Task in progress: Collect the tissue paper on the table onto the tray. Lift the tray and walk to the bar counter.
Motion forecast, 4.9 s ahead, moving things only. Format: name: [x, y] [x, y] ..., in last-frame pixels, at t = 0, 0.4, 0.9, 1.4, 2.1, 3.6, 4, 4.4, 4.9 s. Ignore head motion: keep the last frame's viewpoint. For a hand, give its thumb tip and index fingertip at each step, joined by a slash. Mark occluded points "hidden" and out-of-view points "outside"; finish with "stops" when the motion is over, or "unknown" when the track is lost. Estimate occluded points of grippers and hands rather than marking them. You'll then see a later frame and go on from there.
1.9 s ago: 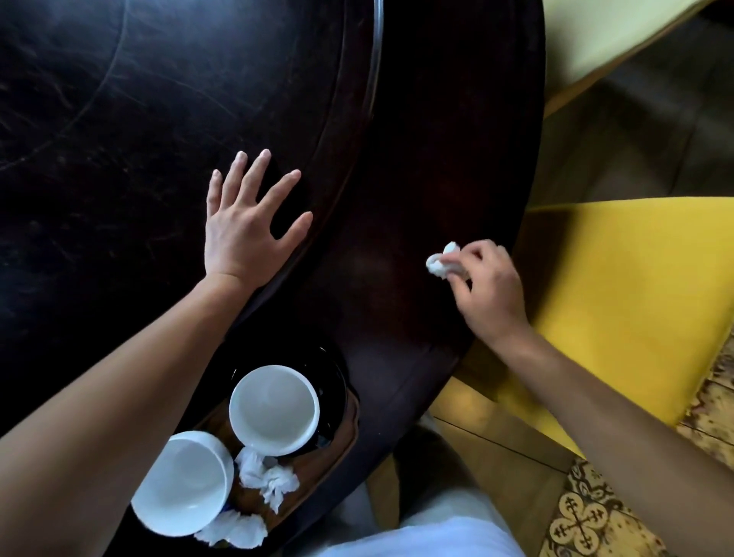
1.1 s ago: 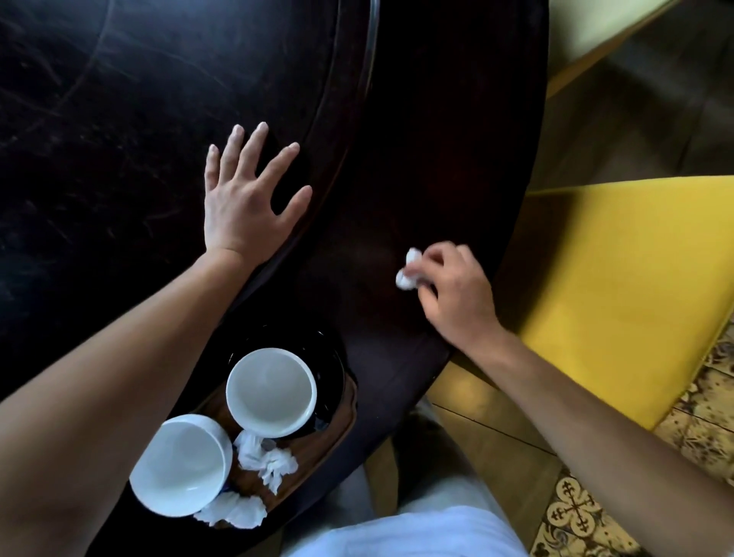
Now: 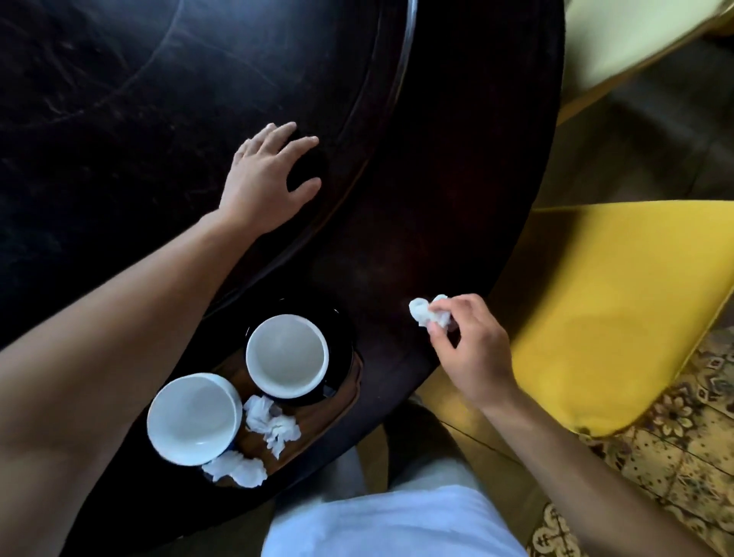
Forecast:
crumpled white tissue: [429, 311] [348, 330] [287, 430] [272, 439] stops
left hand: [315, 179]/[310, 137] [110, 320]/[84, 296] [91, 338]/[56, 303] [84, 348]/[42, 305] [67, 349]/[30, 306] [118, 447]/[113, 425] [135, 438]/[133, 407] [159, 451]/[166, 426] [188, 453]/[187, 420]
right hand: [434, 323]/[436, 307] [353, 345]/[359, 329] [287, 453]/[289, 434] [263, 460]/[269, 451] [257, 462]/[256, 456] [369, 340]/[369, 296] [350, 352]/[349, 306] [340, 363]/[340, 321] [350, 379]/[336, 331]

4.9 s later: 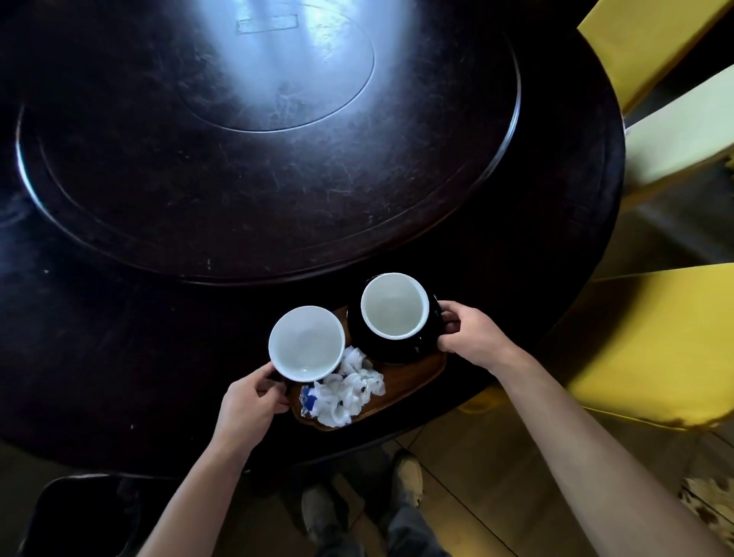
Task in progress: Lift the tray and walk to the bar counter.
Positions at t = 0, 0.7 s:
left hand: [275, 388]/[281, 360] [289, 379]/[294, 351]

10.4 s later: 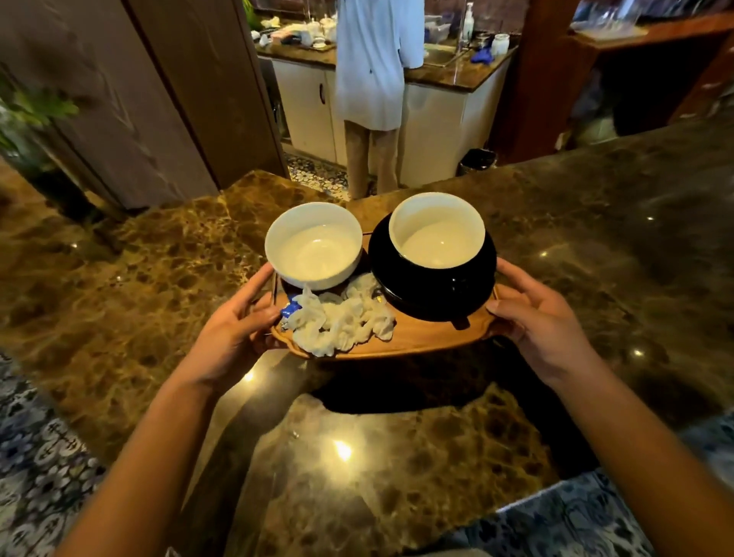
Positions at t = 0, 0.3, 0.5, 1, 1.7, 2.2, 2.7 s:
wooden tray with cups: [382, 299] [371, 297] [370, 303] [369, 305] [362, 307] stops
left hand: [280, 319]/[281, 271] [283, 316]/[282, 265] [290, 320]/[287, 277] [297, 320]/[292, 281] [297, 320]/[297, 286] [295, 326]/[301, 292] [295, 326]/[298, 294]
right hand: [486, 303]/[490, 259] [463, 304]/[466, 266] [456, 312]/[457, 275] [444, 311]/[443, 281] [438, 312]/[437, 286] [435, 328]/[440, 287] [437, 331]/[440, 290]

